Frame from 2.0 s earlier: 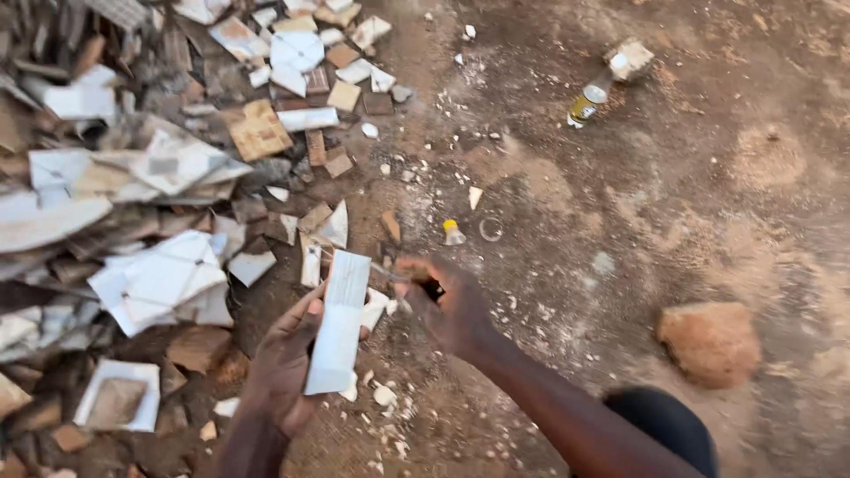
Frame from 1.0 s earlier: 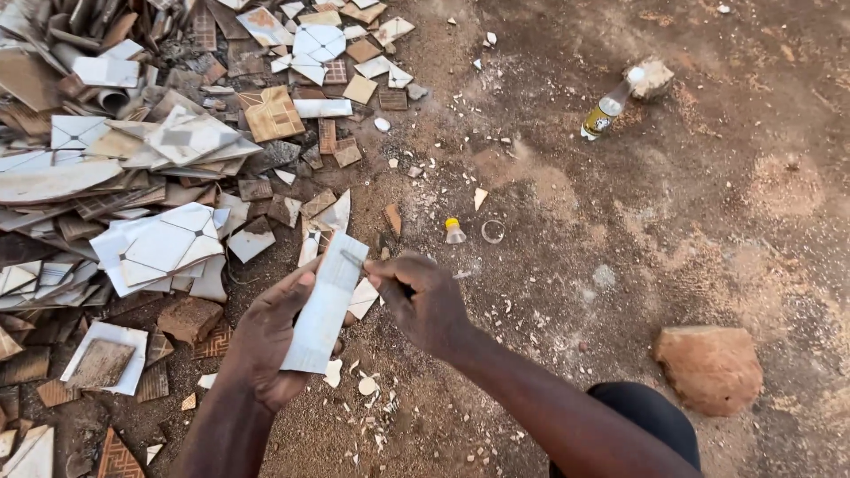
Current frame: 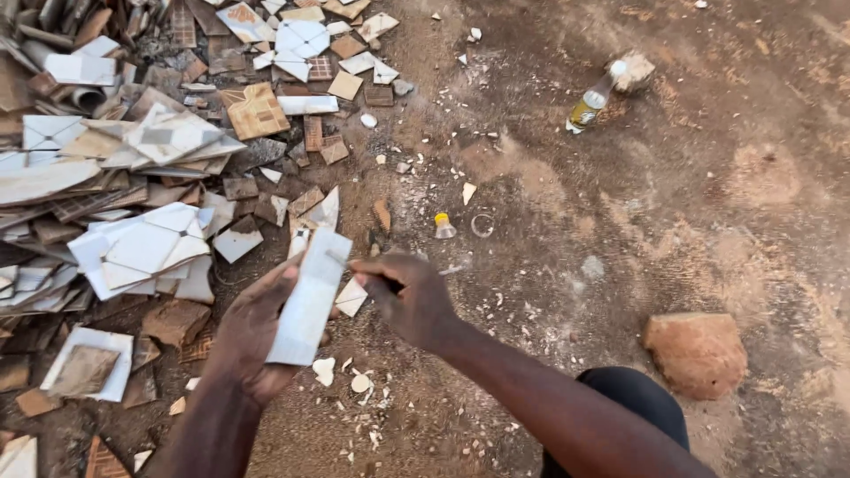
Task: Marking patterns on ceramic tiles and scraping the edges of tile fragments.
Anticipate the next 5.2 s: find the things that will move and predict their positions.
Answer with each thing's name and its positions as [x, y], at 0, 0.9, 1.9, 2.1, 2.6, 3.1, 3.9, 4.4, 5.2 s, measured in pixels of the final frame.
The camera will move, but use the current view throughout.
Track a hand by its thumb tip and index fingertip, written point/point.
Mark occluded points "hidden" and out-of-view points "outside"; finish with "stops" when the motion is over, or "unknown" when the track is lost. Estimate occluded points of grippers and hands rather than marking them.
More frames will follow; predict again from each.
narrow white rectangular tile piece: [309, 297] [298, 292] [153, 229] [125, 241] [122, 237] [130, 245] stops
scissors with red and black handles: [351, 266] hidden [216, 271] [190, 281] [122, 308] [49, 336] [49, 318] [323, 225] [422, 295]
brown and tan patterned tile fragment: outside outside outside outside outside outside outside [251, 194] [292, 230]
left hand: [289, 271]/[314, 261] [277, 269]/[295, 256] [113, 274]/[110, 290] [110, 260]/[106, 274] [114, 262]/[104, 270] [5, 368]/outside outside [152, 190]/[196, 190] [202, 196]/[297, 178]
right hand: [357, 286]/[350, 286] [368, 257]/[378, 252] [173, 264]/[194, 263] [147, 267]/[173, 261] [134, 273]/[173, 255] [31, 343]/[30, 329] [27, 336]/[44, 341] [304, 195]/[303, 206] [404, 241]/[398, 248]

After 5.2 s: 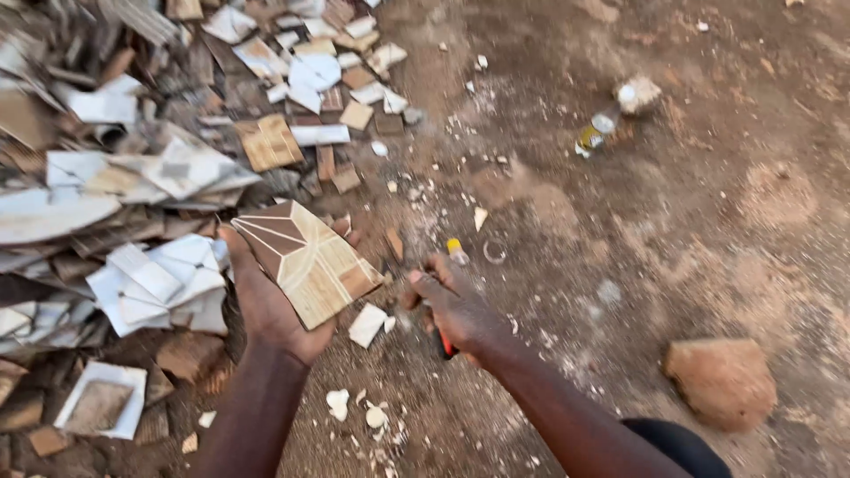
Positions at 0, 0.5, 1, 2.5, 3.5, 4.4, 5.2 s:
scissors with red and black handles: [436, 323] [374, 291] [385, 267] [386, 274] [387, 272] [375, 275] [382, 260]
brown and tan patterned tile fragment: [305, 259] [315, 235] [309, 243] [319, 253] [316, 252] [306, 248] [308, 247]
left hand: [218, 230]/[311, 209] [234, 215]/[315, 187] [226, 229]/[301, 195] [242, 237]/[304, 209] [237, 239]/[303, 205] [216, 239]/[289, 202] [221, 237]/[294, 200]
right hand: [417, 269]/[410, 275] [389, 303]/[377, 288] [392, 289]/[383, 270] [395, 290]/[383, 272] [395, 287]/[384, 270] [389, 292]/[378, 275] [395, 288]/[383, 269]

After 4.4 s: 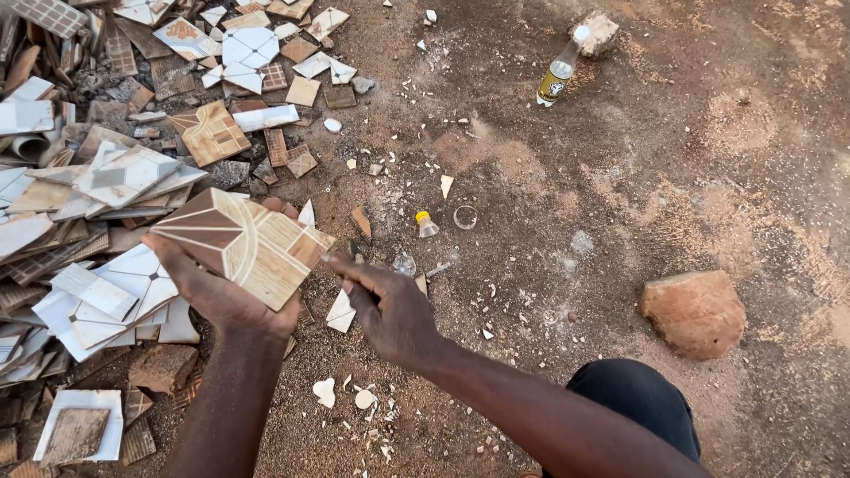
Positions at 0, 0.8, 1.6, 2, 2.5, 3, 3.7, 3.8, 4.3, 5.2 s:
scissors with red and black handles: [329, 260] [336, 244] [330, 262] [334, 244] [337, 248] [339, 245] [335, 242] [325, 264] [313, 283] [319, 264]
brown and tan patterned tile fragment: [244, 244] [244, 242] [242, 247] [243, 243] [249, 243] [251, 248] [248, 245] [249, 250] [256, 244] [265, 245]
left hand: [134, 249]/[219, 195] [138, 247]/[224, 193] [138, 251]/[217, 192] [133, 248]/[219, 193] [150, 249]/[223, 195] [151, 249]/[230, 195] [147, 253]/[232, 197] [147, 253]/[230, 196] [153, 247]/[230, 201] [167, 244]/[241, 203]
right hand: [347, 276]/[334, 260] [353, 271]/[338, 253] [348, 277]/[333, 261] [350, 273]/[335, 257] [351, 267]/[336, 253] [354, 266]/[339, 248] [347, 270]/[333, 252] [344, 279]/[323, 266] [335, 305]/[308, 291] [333, 296]/[315, 287]

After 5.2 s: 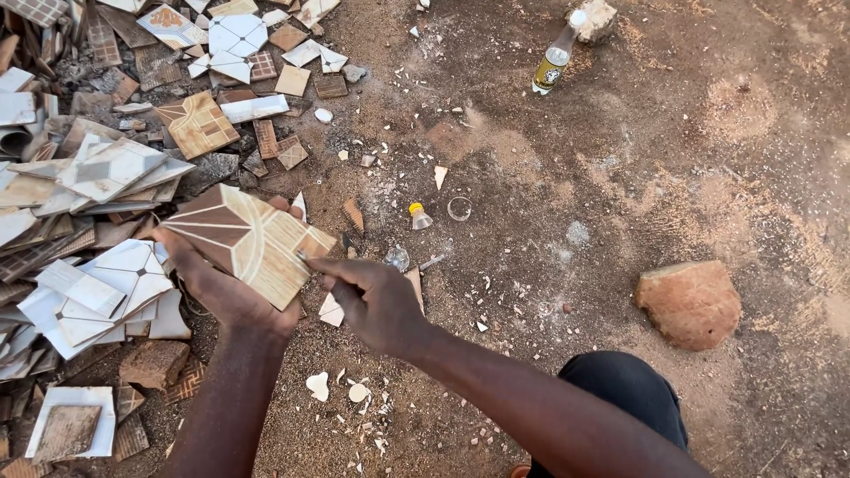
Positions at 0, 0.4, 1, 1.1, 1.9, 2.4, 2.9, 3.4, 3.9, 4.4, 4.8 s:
scissors with red and black handles: [307, 260] [293, 280] [289, 286] [314, 250] [318, 235] [307, 239] [310, 245] [308, 251] [294, 258] [301, 236] [304, 228]
brown and tan patterned tile fragment: [250, 242] [246, 243] [271, 243] [280, 248] [296, 249] [296, 251] [297, 250] [302, 241] [317, 235] [320, 230] [332, 219]
left hand: [145, 242]/[224, 198] [146, 241]/[228, 194] [191, 240]/[251, 201] [202, 238]/[269, 205] [235, 237]/[294, 210] [242, 240]/[285, 219] [242, 237]/[304, 217] [255, 238]/[311, 232] [260, 231]/[321, 225] [269, 230]/[323, 228] [287, 236]/[337, 245]
right hand: [322, 293]/[303, 284] [326, 289]/[305, 275] [324, 297]/[300, 282] [331, 283]/[313, 272] [337, 251]/[319, 235] [333, 257]/[317, 238] [334, 260]/[316, 246] [331, 266]/[323, 271] [329, 268]/[316, 255] [336, 255]/[320, 245] [329, 258]/[314, 238]

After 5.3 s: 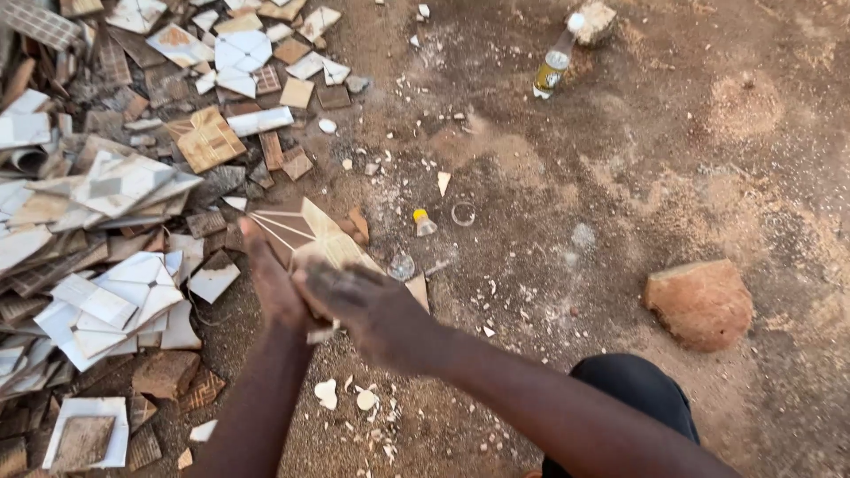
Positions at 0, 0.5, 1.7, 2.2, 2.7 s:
brown and tan patterned tile fragment: [311, 242] [278, 249] [312, 225] [336, 227] [281, 237]
left hand: [237, 233]/[292, 226] [199, 232]/[268, 206] [281, 231]/[327, 234] [318, 234]/[325, 227] [244, 244]/[289, 234]
right hand: [352, 298]/[304, 273] [369, 300]/[331, 240] [339, 294]/[307, 220] [345, 298]/[321, 212] [328, 301]/[272, 230]

